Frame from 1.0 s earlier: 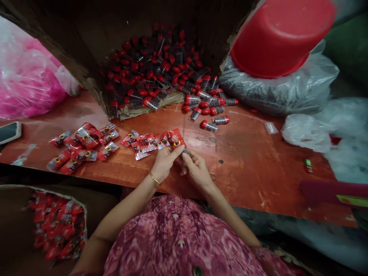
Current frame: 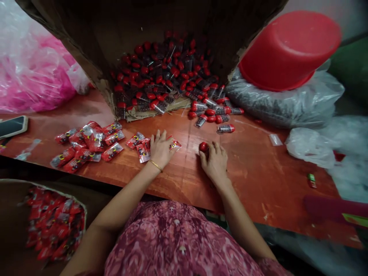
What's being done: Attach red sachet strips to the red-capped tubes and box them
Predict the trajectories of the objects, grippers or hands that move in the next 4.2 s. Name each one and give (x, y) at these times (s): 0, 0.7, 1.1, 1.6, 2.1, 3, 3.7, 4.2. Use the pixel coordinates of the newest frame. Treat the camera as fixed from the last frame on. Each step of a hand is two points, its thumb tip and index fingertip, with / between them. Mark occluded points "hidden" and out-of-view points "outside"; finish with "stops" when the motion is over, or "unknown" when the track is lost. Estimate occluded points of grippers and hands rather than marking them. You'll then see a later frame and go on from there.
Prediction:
red-capped tube: (205, 149) (212, 149) (212, 149) (210, 149) (202, 168) (196, 165) (193, 168) (191, 169)
red printed sachet sleeve: (173, 143) (182, 141) (183, 151) (181, 147) (182, 151) (181, 153) (179, 152) (177, 153)
left hand: (178, 147)/(175, 142) (183, 150)/(178, 142) (186, 151)/(183, 151) (182, 142)/(178, 146) (183, 144)/(180, 150) (178, 148)/(176, 156) (180, 147)/(177, 150) (177, 149)/(176, 154)
right hand: (201, 152)/(206, 145) (188, 144)/(185, 149) (188, 149)/(185, 157) (210, 151)/(213, 148) (204, 170)/(202, 167) (199, 164)/(196, 162) (193, 167)/(192, 166) (194, 167)/(191, 167)

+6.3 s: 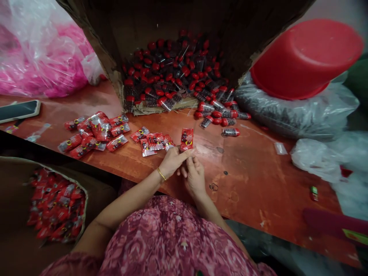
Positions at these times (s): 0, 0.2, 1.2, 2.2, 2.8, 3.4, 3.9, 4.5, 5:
red-capped tube: (187, 155) (187, 154) (189, 159) (205, 149) (205, 147) (201, 155) (195, 158) (192, 154) (190, 150)
red printed sachet sleeve: (187, 140) (186, 139) (181, 144) (183, 142) (184, 148) (178, 145) (179, 148) (180, 141) (183, 135)
left hand: (197, 148)/(194, 155) (195, 147)/(195, 153) (184, 138)/(178, 148) (184, 135)/(181, 146) (190, 145)/(185, 151) (180, 138)/(176, 146) (182, 141)/(179, 149) (191, 147)/(186, 145) (185, 143)/(186, 149)
right hand: (188, 157)/(185, 158) (190, 156)/(186, 158) (190, 162)/(187, 162) (199, 152)/(197, 149) (202, 149)/(200, 157) (201, 160)/(202, 151) (197, 164)/(197, 154) (189, 160)/(193, 150) (190, 155)/(188, 154)

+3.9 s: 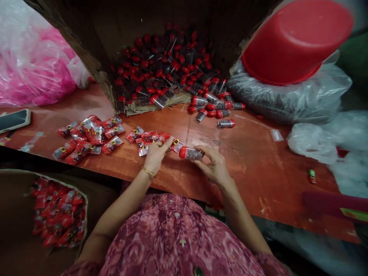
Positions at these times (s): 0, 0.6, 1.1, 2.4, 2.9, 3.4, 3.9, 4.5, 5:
red-capped tube: (190, 153) (187, 149) (184, 146) (189, 145) (190, 145) (192, 149) (184, 160) (207, 140) (201, 136)
red printed sachet sleeve: (174, 144) (174, 137) (177, 131) (175, 138) (182, 133) (166, 121) (183, 130) (188, 151) (179, 149)
left hand: (176, 137)/(173, 145) (184, 142)/(181, 141) (178, 139)/(181, 144) (180, 140)/(187, 144) (185, 138)/(186, 138) (170, 119)/(171, 127) (186, 129)/(184, 137) (190, 154)/(187, 150) (180, 145)/(176, 148)
right hand: (193, 158)/(192, 149) (185, 155)/(188, 145) (185, 150)/(183, 149) (192, 144)/(190, 143) (193, 146)/(191, 144) (194, 152)/(193, 151) (184, 164)/(184, 162) (194, 146)/(191, 148) (204, 143)/(193, 139)

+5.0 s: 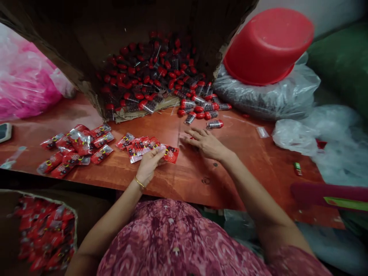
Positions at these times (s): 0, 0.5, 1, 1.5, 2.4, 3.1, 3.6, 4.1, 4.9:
red-capped tube: (190, 140) (198, 159) (183, 164) (174, 155) (144, 154) hidden hidden hidden hidden
red printed sachet sleeve: (169, 154) (170, 152) (172, 154) (167, 150) (141, 152) hidden hidden hidden hidden
red-capped tube: (190, 118) (190, 118) (190, 118) (190, 118) (190, 118) (190, 118) (189, 138) (189, 142) (188, 141)
red printed sachet sleeve: hidden hidden hidden hidden hidden hidden (154, 146) (165, 142) (164, 141)
left hand: (169, 150)/(166, 153) (169, 148)/(168, 151) (168, 149)/(168, 151) (176, 152)/(173, 153) (148, 148)/(149, 153) (133, 138)/(130, 132) (158, 150)/(159, 149) (165, 150)/(162, 143) (165, 142)/(163, 146)
right hand: (194, 145)/(184, 142) (198, 159)/(200, 158) (186, 165)/(186, 166) (174, 161)/(174, 157) (151, 158)/(151, 153) (184, 121)/(188, 113) (181, 146)/(184, 137) (169, 146)/(166, 150) (185, 144)/(190, 139)

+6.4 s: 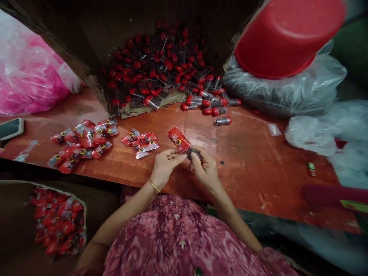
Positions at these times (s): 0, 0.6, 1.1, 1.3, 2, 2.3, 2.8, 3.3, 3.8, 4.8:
red-capped tube: (190, 151) (178, 150) (169, 145) (163, 143) (111, 156) stops
red printed sachet sleeve: (179, 139) (169, 139) (163, 139) (159, 140) (110, 158) stops
bunch of red-capped tubes: hidden hidden hidden hidden (119, 85) (152, 97) (185, 119) (189, 118) stops
red-capped tube: hidden hidden hidden hidden hidden hidden hidden (175, 125) (175, 125) (179, 154)
red printed sachet sleeve: hidden hidden hidden hidden hidden hidden hidden (156, 137) (155, 139) (164, 142)
left hand: (188, 155)/(183, 150) (180, 146)/(178, 148) (173, 142)/(174, 147) (170, 142)/(171, 147) (116, 149)/(118, 143) (145, 141)/(144, 133) (156, 141)/(157, 137) (154, 135)/(155, 132) (158, 140)/(160, 142) (162, 143)/(163, 146)
right hand: (192, 154)/(186, 150) (183, 153)/(183, 150) (174, 149)/(177, 147) (165, 146)/(174, 143) (108, 99)/(104, 85) (141, 103)/(139, 92) (176, 127)/(174, 112) (158, 141)/(161, 137) (161, 138)/(163, 149) (181, 154)/(178, 156)

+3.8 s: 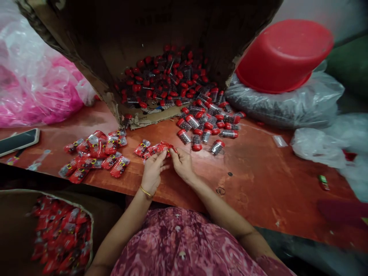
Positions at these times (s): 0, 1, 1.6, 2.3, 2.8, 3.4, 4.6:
red-capped tube: (184, 136) (190, 166) (184, 160) (172, 159) (150, 164) (125, 169) (125, 169)
red printed sachet sleeve: (165, 150) (174, 154) (175, 151) (165, 150) (146, 159) (123, 170) (123, 170)
red-capped tube: (197, 142) (197, 142) (197, 142) (197, 142) (193, 153) (193, 155) (194, 158)
red printed sachet sleeve: hidden hidden hidden hidden (160, 153) (166, 149) (171, 151)
left hand: (169, 151)/(169, 153) (173, 154)/(173, 157) (184, 161)/(179, 159) (174, 154)/(172, 156) (124, 143)/(136, 147) (170, 149)/(170, 147) (173, 148)/(171, 153)
right hand: (171, 149)/(172, 160) (191, 166)/(188, 167) (189, 158)/(189, 158) (176, 161)/(177, 159) (190, 150)/(188, 146) (183, 153)/(181, 151) (196, 160)/(193, 154)

